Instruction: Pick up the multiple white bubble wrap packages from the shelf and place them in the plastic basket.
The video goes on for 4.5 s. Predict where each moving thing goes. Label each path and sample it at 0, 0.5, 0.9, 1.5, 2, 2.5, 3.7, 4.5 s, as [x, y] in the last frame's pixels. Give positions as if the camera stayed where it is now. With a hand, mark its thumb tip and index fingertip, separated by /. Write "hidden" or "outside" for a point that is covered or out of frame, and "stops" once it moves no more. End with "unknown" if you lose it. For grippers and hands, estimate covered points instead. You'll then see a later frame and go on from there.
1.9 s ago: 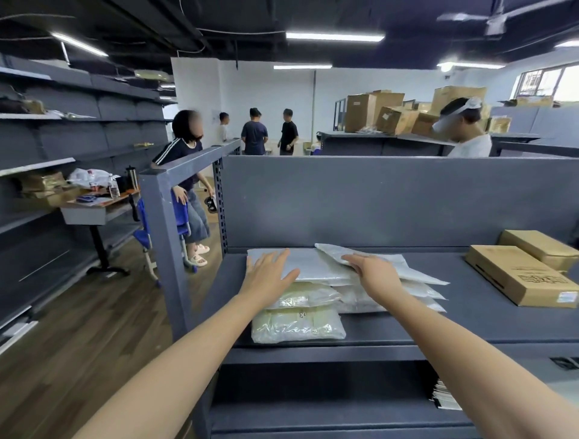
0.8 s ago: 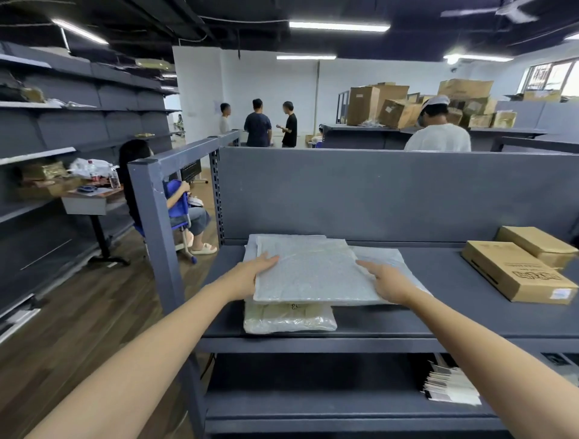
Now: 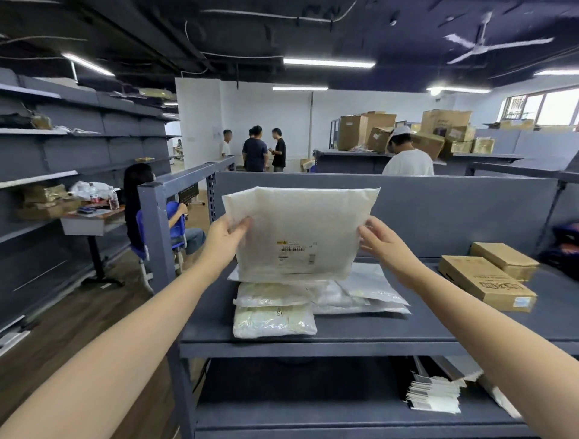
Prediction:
white bubble mailer with white label: [300, 235] [304, 275] [314, 304] [311, 351] [294, 397] [282, 388] outside outside
left hand: [248, 216]/[251, 215] [238, 229]/[241, 219] [253, 289]/[225, 259] [225, 337]/[221, 304] [219, 358]/[199, 323] [234, 387]/[216, 338] outside outside
right hand: [357, 228]/[348, 224] [355, 260]/[376, 208] [368, 279]/[389, 243] [381, 315]/[405, 279] [346, 362]/[347, 321] [332, 366]/[343, 330] outside outside

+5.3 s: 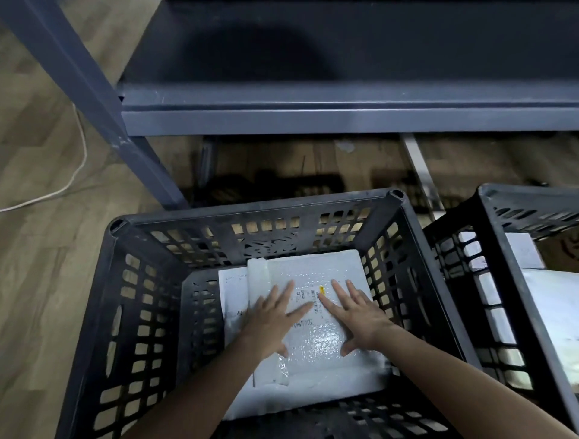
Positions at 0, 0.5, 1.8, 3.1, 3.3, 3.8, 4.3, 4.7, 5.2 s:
left hand: [285, 350]/[309, 295] [284, 351]/[313, 301] [283, 306]/[281, 250] unknown
right hand: [340, 349]/[320, 287] [338, 350]/[317, 290] [373, 309]/[359, 245] unknown

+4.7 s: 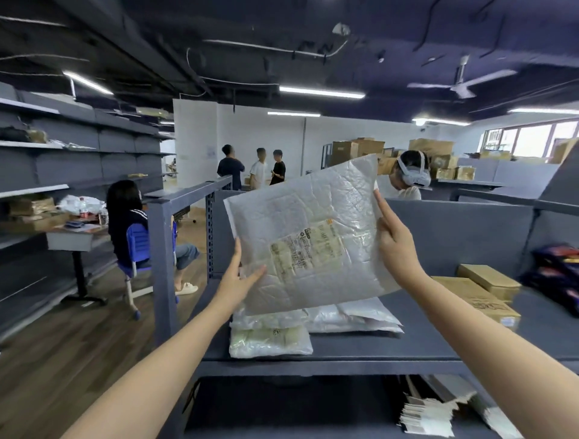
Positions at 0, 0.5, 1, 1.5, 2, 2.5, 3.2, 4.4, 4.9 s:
large white padded mailer with yellowish label: [308, 240] [315, 256] [335, 261] [348, 306] [317, 356] [281, 394] outside outside outside
left hand: [269, 265]/[238, 233] [272, 280]/[251, 244] [308, 302]/[270, 270] [298, 303]/[272, 251] [264, 370]/[247, 312] [241, 404]/[236, 355] outside outside outside
right hand: [382, 226]/[376, 189] [375, 250]/[393, 219] [351, 286]/[396, 259] [394, 300]/[395, 267] [359, 357]/[369, 307] [316, 427]/[332, 351] outside/[315, 438] outside outside

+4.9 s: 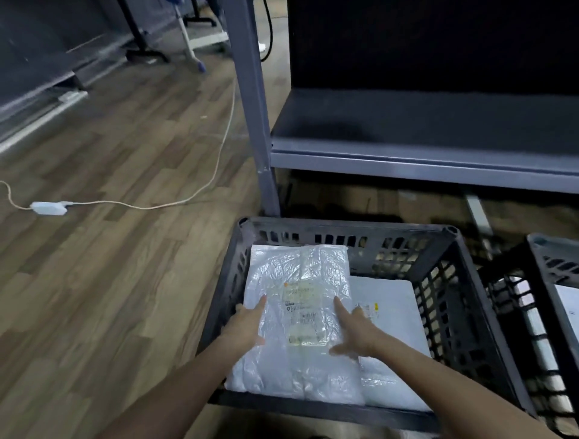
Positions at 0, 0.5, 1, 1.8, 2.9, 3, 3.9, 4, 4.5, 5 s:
large white padded mailer with yellowish label: [299, 321] [295, 319] [296, 313] [297, 316] [308, 283] stops
left hand: [261, 336]/[264, 291] [279, 304]/[255, 315] [286, 336]/[303, 283] [283, 378]/[297, 313] [324, 301]/[318, 274] [326, 297]/[314, 270] unknown
right hand: [328, 351]/[336, 290] [329, 373]/[325, 304] [317, 332]/[315, 274] [318, 387]/[318, 317] [344, 304]/[346, 274] [352, 291]/[357, 262] unknown

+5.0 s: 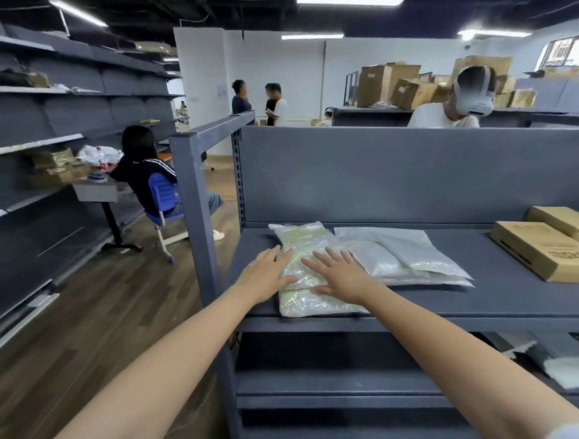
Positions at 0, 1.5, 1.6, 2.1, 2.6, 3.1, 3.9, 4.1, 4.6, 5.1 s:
narrow white air-cushion package with red stamp: [305, 251] [347, 220] [350, 220] [346, 239] [358, 311] outside outside outside outside outside
left hand: [297, 274]/[291, 243] [323, 217]/[322, 180] [326, 221]/[323, 184] [322, 264]/[314, 221] [336, 336]/[335, 290] outside outside outside outside outside
right hand: [311, 287]/[302, 256] [393, 244]/[425, 202] [381, 250]/[408, 207] [381, 267]/[405, 230] [398, 342]/[417, 305] outside outside outside outside outside

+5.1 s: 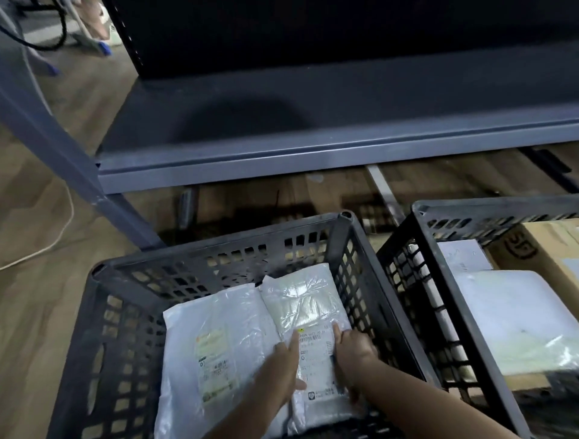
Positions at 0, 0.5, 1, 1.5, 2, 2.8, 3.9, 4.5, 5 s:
left hand: [304, 384]/[294, 325] [303, 354]/[292, 290] [303, 354]/[297, 290] [305, 399]/[310, 330] [299, 344]/[291, 303] unknown
right hand: [352, 353]/[337, 315] [331, 337]/[315, 291] [331, 329]/[321, 296] [332, 353]/[326, 317] [319, 349]/[319, 301] unknown

